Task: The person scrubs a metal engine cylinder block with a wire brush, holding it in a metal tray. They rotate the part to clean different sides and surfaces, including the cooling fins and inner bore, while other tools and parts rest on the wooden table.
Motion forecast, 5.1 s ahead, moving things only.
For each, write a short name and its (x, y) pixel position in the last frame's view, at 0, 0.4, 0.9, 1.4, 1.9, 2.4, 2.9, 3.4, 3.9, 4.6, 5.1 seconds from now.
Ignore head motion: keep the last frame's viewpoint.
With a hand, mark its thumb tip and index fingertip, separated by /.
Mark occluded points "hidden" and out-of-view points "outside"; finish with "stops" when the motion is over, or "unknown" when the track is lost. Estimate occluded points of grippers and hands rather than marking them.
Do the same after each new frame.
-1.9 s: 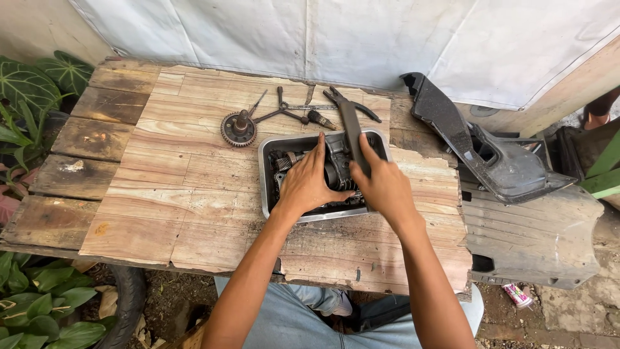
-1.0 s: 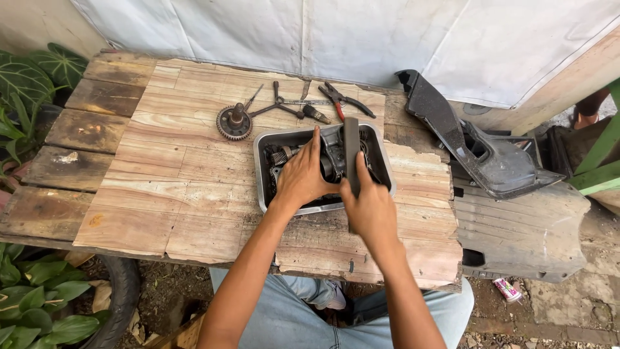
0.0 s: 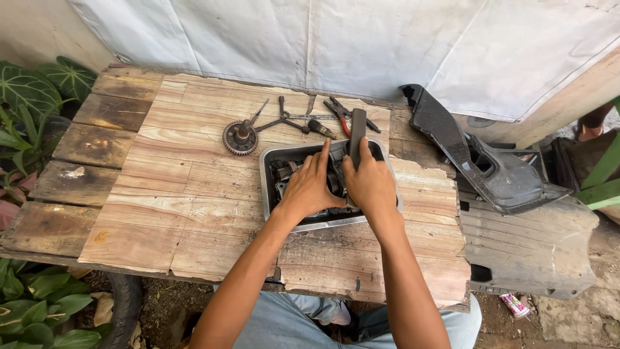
wire brush: (357, 147) (351, 160) (347, 164) (358, 167) (357, 155) (356, 147) (358, 153) (363, 156) (361, 162) (355, 150) (364, 168)
finned metal engine cylinder block: (338, 173) (345, 173) (346, 173) (341, 175) (344, 175) (345, 174) (344, 175) (346, 179) stops
left hand: (347, 204)/(327, 139) (338, 195)/(331, 142) (339, 193)/(329, 140) (348, 206)/(327, 139) (349, 203)/(325, 139) (349, 203)/(324, 139) (348, 205)/(325, 139) (345, 211)/(331, 141) (344, 213)/(326, 144) stops
right hand: (346, 159)/(362, 142) (337, 179)/(357, 157) (335, 190)/(353, 163) (353, 193)/(364, 162) (366, 180)/(364, 153) (366, 173)/(361, 145) (369, 179)/(364, 152) (375, 186)/(369, 158) (366, 192)/(365, 161) (361, 176)/(360, 148) (373, 198)/(372, 168)

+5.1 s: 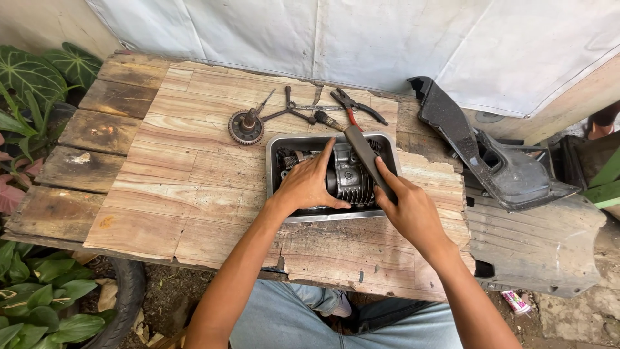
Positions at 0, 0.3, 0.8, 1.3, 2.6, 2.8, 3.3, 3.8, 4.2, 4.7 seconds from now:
wire brush: (368, 160) (366, 154) (364, 151) (364, 148) (370, 155) (355, 138) (363, 151) (376, 160) (360, 146) (354, 142)
left hand: (349, 208)/(330, 137) (348, 207)/(327, 140) (365, 198)/(332, 130) (359, 203)/(339, 137) (356, 196)/(325, 139) stops
right hand: (376, 190)/(375, 160) (373, 184)/(371, 154) (371, 182)/(370, 153) (371, 174)/(370, 148) (377, 181)/(376, 156) (361, 167)/(360, 140) (369, 178)/(370, 153) (383, 187)/(380, 159) (370, 175)/(366, 147) (364, 170)/(360, 141)

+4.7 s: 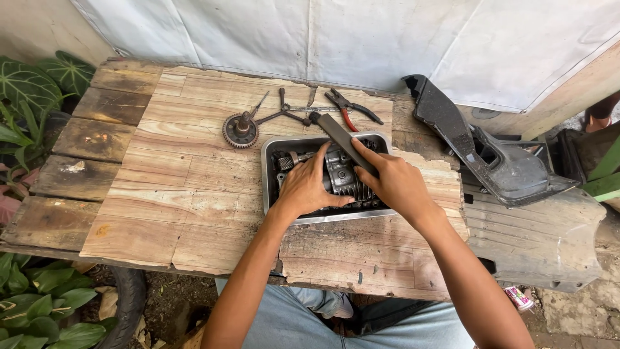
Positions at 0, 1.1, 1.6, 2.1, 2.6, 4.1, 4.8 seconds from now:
wire brush: (349, 144) (377, 154) (375, 157) (361, 151) (351, 143) (352, 163) (353, 135)
right hand: (359, 173)/(354, 144) (388, 184)/(383, 153) (388, 185)/(381, 157) (371, 180)/(365, 151) (361, 170)/(356, 142) (366, 186)/(358, 163) (363, 160)/(360, 133)

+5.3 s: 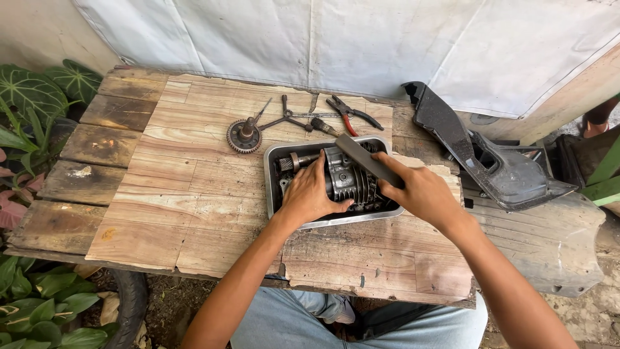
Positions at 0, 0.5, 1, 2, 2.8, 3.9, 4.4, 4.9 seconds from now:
wire brush: (369, 163) (375, 168) (360, 161) (359, 141) (359, 142) (364, 145) (354, 150) (353, 149)
right hand: (380, 187)/(378, 158) (389, 194)/(386, 161) (372, 184)/(366, 154) (369, 165)/(365, 135) (364, 164)/(362, 134) (362, 166)/(364, 138) (354, 172)/(357, 141) (355, 170)/(356, 142)

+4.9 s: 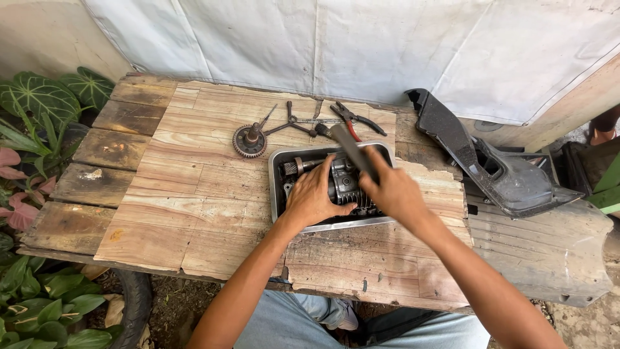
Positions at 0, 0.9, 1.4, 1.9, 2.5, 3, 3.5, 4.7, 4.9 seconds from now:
wire brush: (356, 154) (366, 149) (353, 164) (362, 153) (362, 146) (356, 148) (358, 150) (348, 158) (360, 167)
right hand: (358, 175)/(360, 147) (368, 168)/(371, 143) (359, 185)/(359, 157) (364, 175)/(366, 146) (362, 166)/(363, 137) (360, 168)/(361, 141) (362, 174)/(363, 145) (359, 181)/(358, 153) (369, 192)/(369, 164)

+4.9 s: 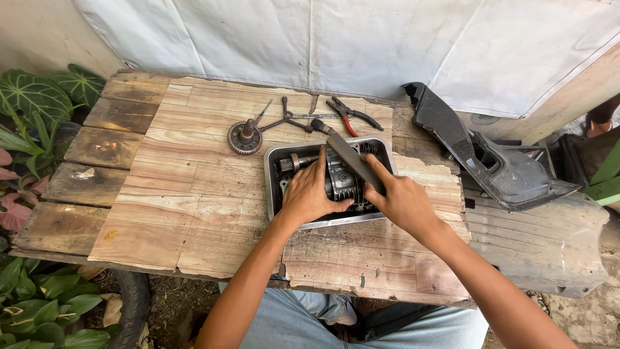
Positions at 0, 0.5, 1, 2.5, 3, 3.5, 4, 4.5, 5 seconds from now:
wire brush: (356, 163) (350, 155) (355, 152) (363, 162) (370, 176) (354, 161) (350, 146) (368, 172) (354, 155)
left hand: (351, 203)/(320, 147) (351, 203)/(321, 146) (351, 203)/(321, 146) (355, 203)/(324, 147) (353, 203)/(322, 147) (352, 203)/(321, 148) (351, 203)/(321, 147) (354, 202)/(324, 145) (356, 203)/(332, 151)
right hand: (366, 189)/(365, 160) (358, 179)/(360, 151) (362, 175)/(364, 146) (371, 184)/(372, 158) (381, 202)/(380, 173) (362, 184)/(363, 155) (359, 169)/(360, 141) (378, 200)/(377, 169) (363, 178)/(363, 151)

